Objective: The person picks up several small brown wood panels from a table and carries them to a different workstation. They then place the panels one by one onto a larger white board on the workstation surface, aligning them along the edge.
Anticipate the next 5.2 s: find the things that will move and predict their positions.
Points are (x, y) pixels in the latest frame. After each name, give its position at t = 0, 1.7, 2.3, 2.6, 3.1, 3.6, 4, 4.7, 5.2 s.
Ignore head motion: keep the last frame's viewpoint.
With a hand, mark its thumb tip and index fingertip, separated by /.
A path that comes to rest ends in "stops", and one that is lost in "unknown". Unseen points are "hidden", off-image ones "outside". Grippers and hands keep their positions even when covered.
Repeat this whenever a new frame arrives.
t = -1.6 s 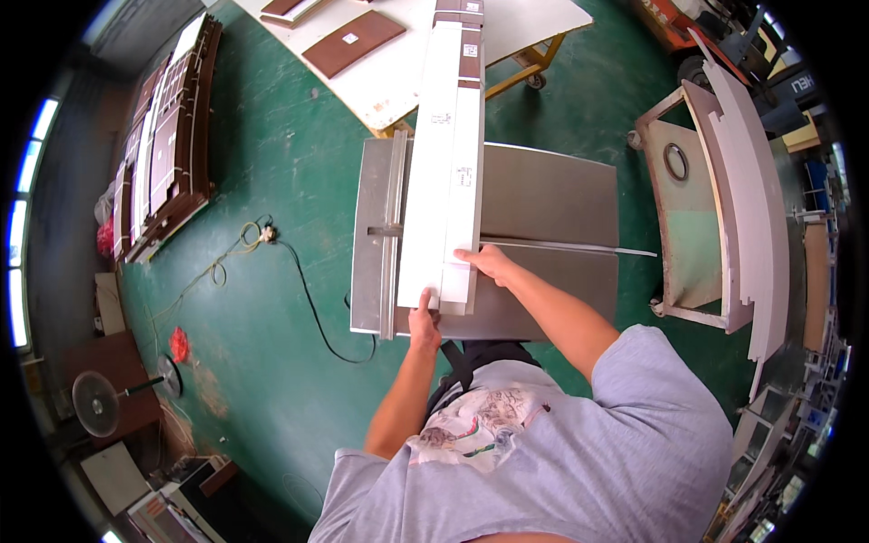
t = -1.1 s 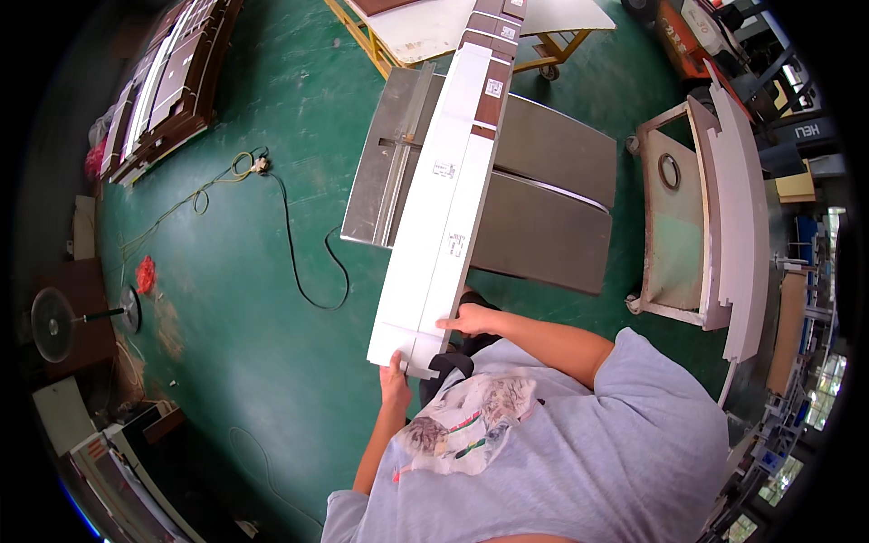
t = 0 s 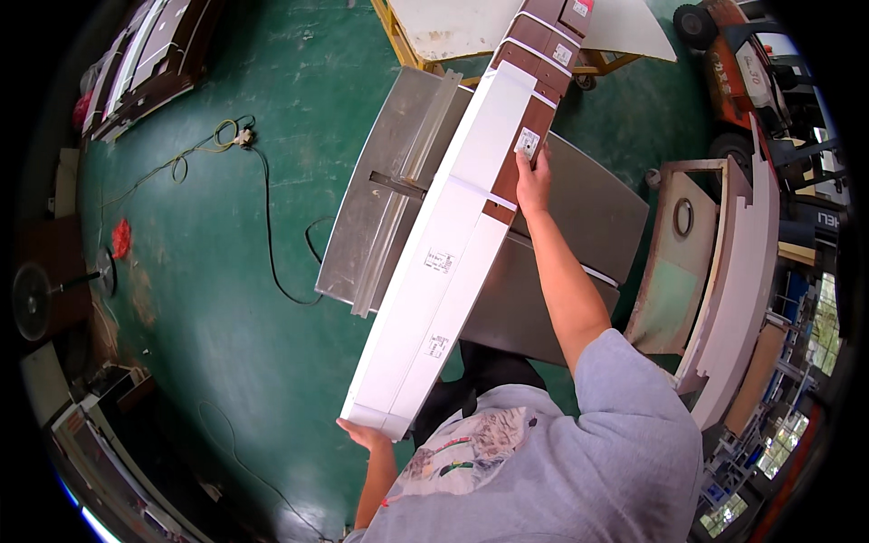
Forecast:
long bundle of brown and white panels: (513, 103) (483, 97) (474, 90) (488, 93) (474, 79) (496, 78) stops
white plastic strap: (595, 273) (595, 273) (595, 273) (595, 273) (551, 244) (593, 237) (569, 200) (654, 175) (628, 176)
left hand: (339, 421)/(355, 404) (345, 436)/(360, 419) (343, 430)/(356, 411) (336, 427)/(349, 419) (339, 419)/(362, 401) (285, 402)/(277, 391) (349, 194)/(354, 185) (227, 183)/(233, 176) (325, 149)/(331, 147)
right hand: (523, 152)/(532, 138) (534, 151)/(536, 143) (507, 156)/(519, 140) (564, 179)/(569, 165) (618, 266)/(610, 275) (652, 240)/(651, 231) (588, 194)/(584, 180) (797, 222)/(796, 194) (808, 240)/(797, 215)

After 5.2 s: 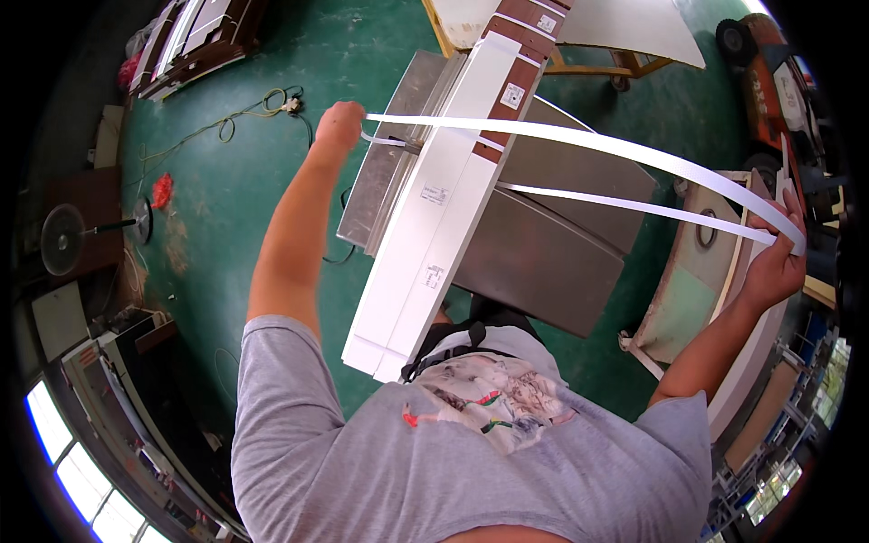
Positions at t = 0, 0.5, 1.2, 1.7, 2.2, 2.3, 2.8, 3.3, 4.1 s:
long bundle of brown and white panels: (504, 62) (504, 62) (501, 66) (483, 64) (478, 70) (496, 67) (495, 63) (503, 58) (519, 58)
white plastic strap: (597, 141) (616, 159) (587, 73) (404, 124) (425, 136) (375, 403) stops
left hand: (360, 117)/(365, 116) (397, 126)/(404, 122) (354, 316)/(359, 321) (359, 317)/(365, 318) (362, 318)/(366, 318) unknown
right hand: (797, 219)/(785, 195) (797, 229)/(784, 208) (697, 95)/(689, 71) (464, 117)/(479, 112) (457, 141)/(461, 128) (473, 137)/(479, 125) (532, 249)/(546, 222) (523, 252)/(544, 222) (493, 209)/(500, 213)

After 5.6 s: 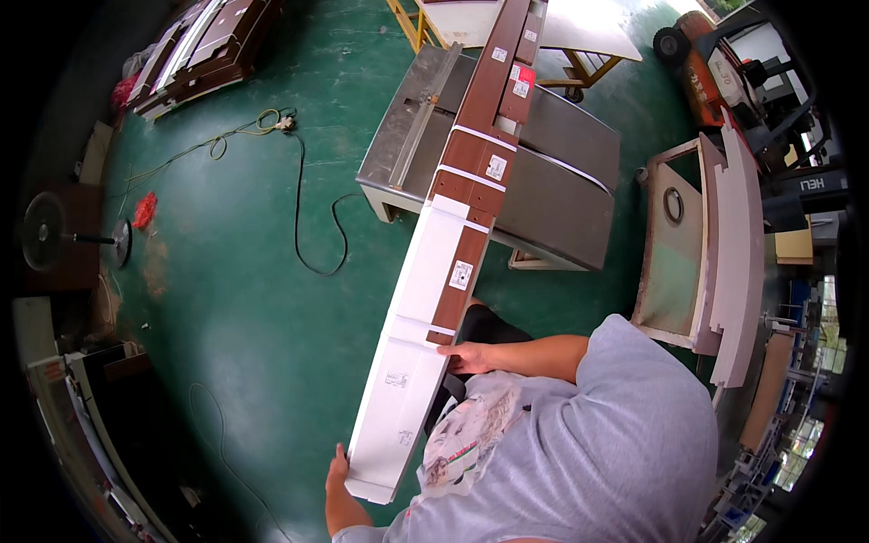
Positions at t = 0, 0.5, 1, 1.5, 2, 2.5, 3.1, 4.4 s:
long bundle of brown and white panels: (455, 224) (461, 232) (452, 225) (422, 272) (415, 269) (420, 263) (419, 261) (417, 269)
left hand: (344, 443)/(354, 457) (415, 325)/(396, 330) (400, 323)/(389, 333) (368, 365)/(356, 367) (363, 366)/(352, 367) (365, 370)/(352, 369) (367, 365)/(352, 363) (365, 360)/(350, 363)
right hand: (441, 350)/(438, 356) (490, 257)/(473, 278) (495, 203)/(475, 220) (457, 253)/(446, 263) (453, 248)/(448, 257) (495, 127)/(514, 120) (494, 84)/(514, 73) (490, 138)/(506, 135)

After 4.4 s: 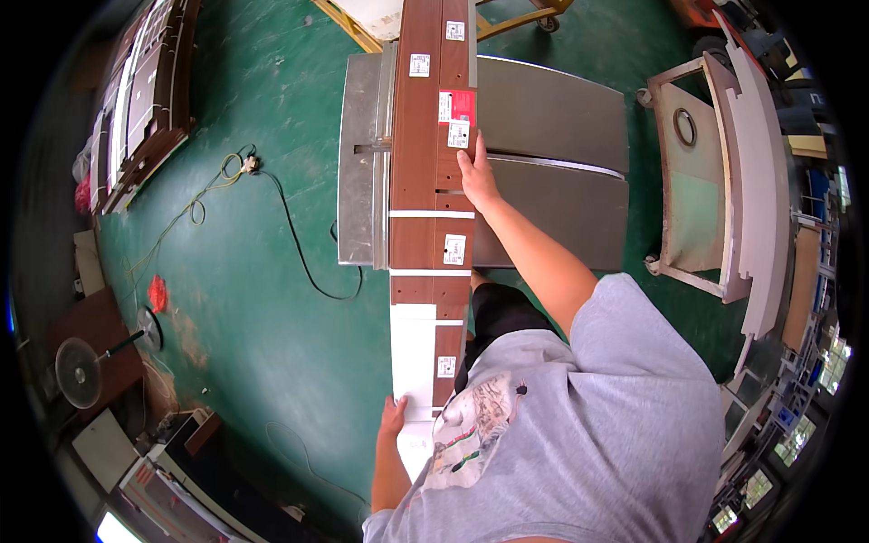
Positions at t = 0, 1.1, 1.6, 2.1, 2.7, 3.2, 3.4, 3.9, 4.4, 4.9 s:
long bundle of brown and white panels: (429, 315) (432, 328) (438, 304) (444, 294) (446, 293) (446, 297) (447, 300) stops
white plastic strap: (559, 163) (570, 156) (573, 151) (588, 125) (546, 136) (535, 107) (535, 102) (552, 112) (300, 129) (323, 137)
left hand: (409, 396)/(397, 394) (390, 389)/(405, 390) (392, 379)/(400, 379) stops
right hand: (464, 150)/(483, 132) (643, 149)/(642, 151) unknown

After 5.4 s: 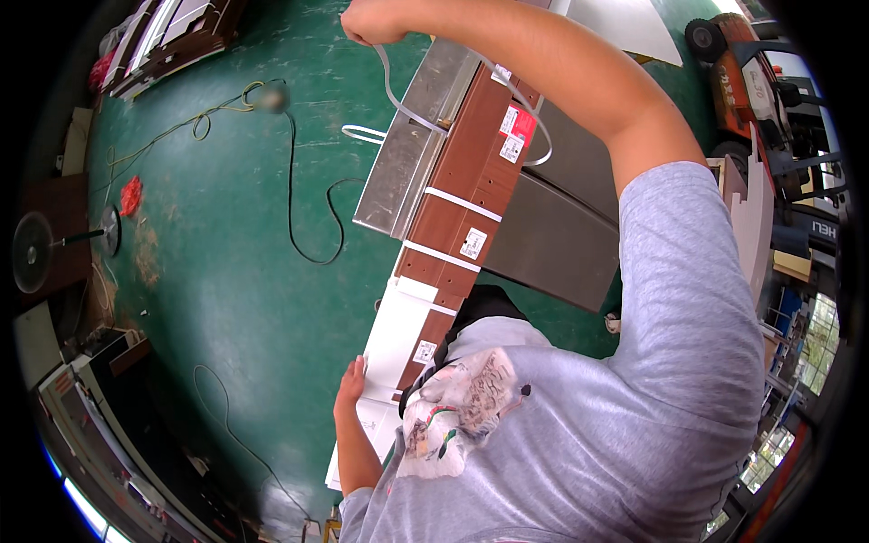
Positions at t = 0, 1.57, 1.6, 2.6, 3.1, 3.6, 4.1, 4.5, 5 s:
long bundle of brown and white panels: (428, 297) (417, 292) (416, 292) (425, 289) (429, 298) (425, 303) (422, 304) (418, 307) (407, 315)
white plastic strap: (468, 54) (482, 160) stops
left hand: (364, 356)/(359, 361) (376, 359)/(358, 355) (376, 359)/(358, 355) (376, 362)/(362, 360) (369, 363)/(363, 362) (358, 365)/(361, 368) (391, 410)/(392, 384) (384, 399)/(384, 377) (356, 402)/(357, 380)
right hand: (374, 36)/(376, 33) (485, 240)/(487, 263) (479, 257)/(483, 280) (470, 254)/(456, 253) (454, 287)/(464, 292) (383, 296)/(398, 281) (376, 261)/(388, 243) (455, 106)/(470, 99) (521, 124)/(534, 123)

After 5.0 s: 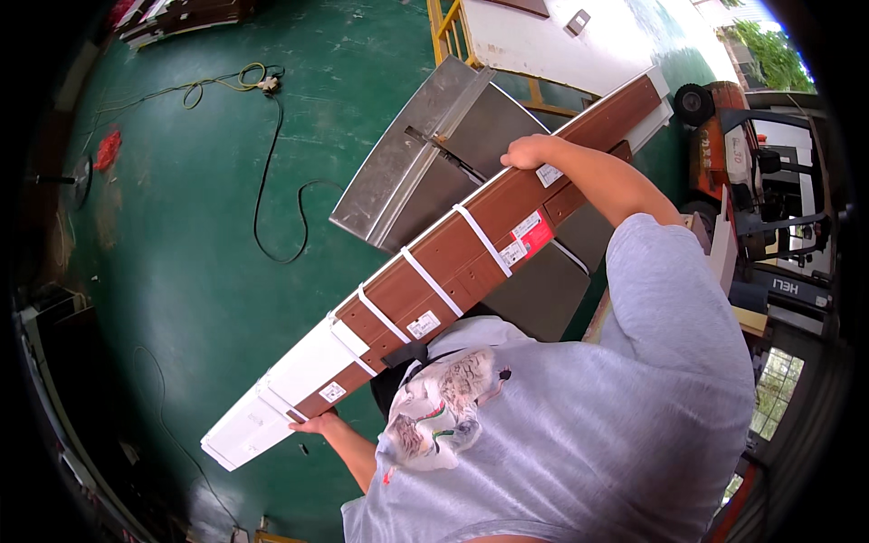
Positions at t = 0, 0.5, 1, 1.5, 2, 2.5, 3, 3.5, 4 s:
long bundle of brown and white panels: (357, 346) (331, 311) (317, 196) (391, 118) (454, 133) (490, 159) (504, 174) (511, 158) (513, 143)
left hand: (293, 427)/(295, 403) (216, 362)/(232, 344) (183, 191)/(209, 192) (289, 35)/(299, 53) (439, 17)/(440, 38) (518, 54)/(505, 75) (532, 77)/(507, 95) (537, 111)/(526, 82) (537, 106)/(541, 84)
right hand: (511, 163)/(522, 164) (553, 212)/(554, 214) (567, 240)/(565, 252) (565, 286)/(555, 298) (520, 361)/(508, 368) (452, 395)/(428, 395) (459, 397)/(433, 395) (470, 355)/(444, 354) (473, 320)/(447, 322)

